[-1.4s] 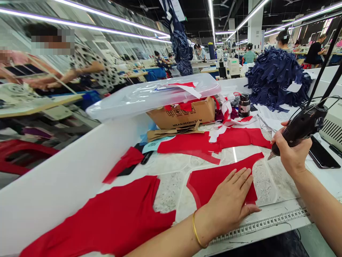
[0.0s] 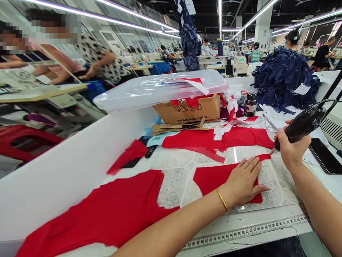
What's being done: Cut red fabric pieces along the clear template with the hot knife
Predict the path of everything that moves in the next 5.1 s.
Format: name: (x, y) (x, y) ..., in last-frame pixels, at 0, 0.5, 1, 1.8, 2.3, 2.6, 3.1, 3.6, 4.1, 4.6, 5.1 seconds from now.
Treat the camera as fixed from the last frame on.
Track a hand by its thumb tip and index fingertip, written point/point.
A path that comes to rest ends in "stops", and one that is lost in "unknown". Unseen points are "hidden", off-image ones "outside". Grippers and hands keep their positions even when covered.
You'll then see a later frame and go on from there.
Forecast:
black hot knife: (307, 131) (301, 127) (308, 130) (307, 169) (301, 177) (278, 177) (233, 174) (220, 181) (233, 186) (251, 182) (270, 186)
left hand: (271, 190)/(262, 164) (277, 189)/(266, 162) (260, 207)/(255, 175) (258, 232)/(253, 189) (228, 204)/(238, 186) (189, 206)/(215, 187) (191, 209)/(214, 191) (193, 207)/(214, 189) (192, 206)/(212, 190) stops

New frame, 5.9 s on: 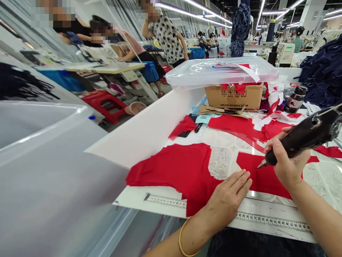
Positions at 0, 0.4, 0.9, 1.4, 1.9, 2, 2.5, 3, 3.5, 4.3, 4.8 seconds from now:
black hot knife: (302, 137) (292, 135) (278, 132) (267, 129) (275, 137) (277, 140) (282, 149) (285, 123) (283, 124) (313, 131) (330, 128)
left hand: (237, 189)/(251, 181) (237, 190)/(251, 181) (240, 193)/(252, 182) (243, 192)/(253, 184) (243, 196)/(253, 189) (243, 196)/(252, 190) (242, 193)/(251, 189) (235, 197)/(251, 185) (235, 196)/(251, 185) (233, 195)/(251, 183) (235, 199)/(254, 189)

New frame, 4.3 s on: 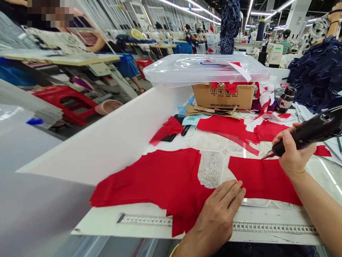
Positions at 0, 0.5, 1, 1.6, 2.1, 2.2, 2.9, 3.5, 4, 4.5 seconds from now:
black hot knife: (307, 133) (327, 130) (333, 131) outside outside outside outside outside (332, 144) (332, 144)
red fabric piece: (262, 179) (262, 179) (262, 179) (262, 179) (262, 179) (262, 179) (262, 179) (262, 179) (267, 192) (225, 208)
left hand: (226, 204)/(245, 190) (229, 209)/(249, 195) (269, 203)/(278, 193) (269, 185)/(281, 177) (271, 186)/(283, 179) (272, 186)/(284, 179) (270, 185)/(283, 180) (241, 161)/(242, 156) (242, 189)/(237, 192) (194, 224)/(188, 231)
right hand: (283, 130)/(290, 128) (294, 130)/(301, 128) (300, 129)/(306, 131) (308, 128)/(315, 129) (318, 126)/(329, 127) (316, 126)/(326, 128) (321, 127)/(334, 126) (323, 128)/(340, 134) (298, 163)/(306, 164) (254, 164)/(251, 168)

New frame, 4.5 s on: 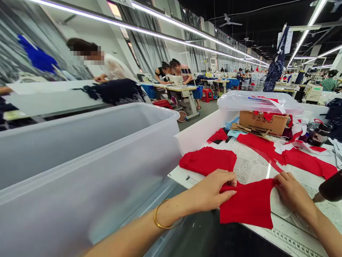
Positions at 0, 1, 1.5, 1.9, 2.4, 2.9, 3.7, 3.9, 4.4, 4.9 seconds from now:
red fabric piece: (248, 203) (220, 174) (220, 169) stops
red fabric piece: (307, 163) (307, 163) (307, 163) (307, 163) (307, 163) (307, 163) (285, 190) (284, 189) (288, 191) (275, 187)
left hand: (232, 192)/(229, 193) (189, 158)/(202, 154) (286, 205)/(285, 206) (277, 200)/(280, 199) (284, 163)/(282, 164) (285, 168)/(283, 170) (261, 201)/(272, 192) (274, 212)/(282, 193) (295, 225)/(295, 200) (301, 218)/(300, 197)
right hand: (277, 180)/(274, 183) (258, 197)/(254, 199) (233, 224)/(228, 208) (264, 211)/(268, 190) (302, 198)/(299, 194) (308, 199)/(303, 197) outside/(341, 212) outside/(341, 219) outside (282, 172)/(279, 173)

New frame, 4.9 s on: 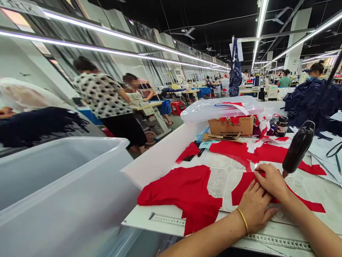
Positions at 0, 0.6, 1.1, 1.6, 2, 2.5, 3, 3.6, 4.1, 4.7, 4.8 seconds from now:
sheer red mesh piece: (232, 151) (233, 149) (255, 167) (257, 174) (264, 180) (265, 185) (269, 184) (267, 185) (263, 184) stops
right hand: (257, 171)/(255, 173) (253, 163)/(251, 160) (271, 188)/(271, 185) (288, 190)/(285, 190) (296, 188)/(291, 191) (302, 189)/(295, 183) (314, 193)/(309, 186) (313, 194)/(309, 189) (315, 177)/(317, 173) (309, 191)/(303, 183) (312, 199)/(303, 191)

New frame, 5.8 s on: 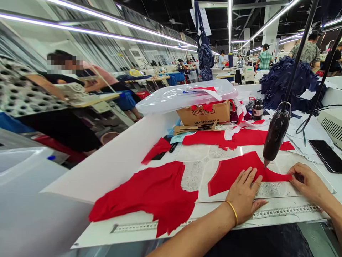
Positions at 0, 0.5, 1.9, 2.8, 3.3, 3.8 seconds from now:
black hot knife: (276, 133) (276, 133) (320, 133) (323, 136) (330, 135) hidden
left hand: (269, 203)/(262, 176) (266, 202)/(261, 177) (293, 217)/(288, 185) (295, 219)/(289, 184) (278, 209)/(275, 179) (262, 189)/(256, 167)
right hand: (290, 177)/(290, 180) (259, 154)/(270, 137) (293, 142)/(300, 140) (294, 146)/(301, 140) (299, 142)/(306, 140) unknown

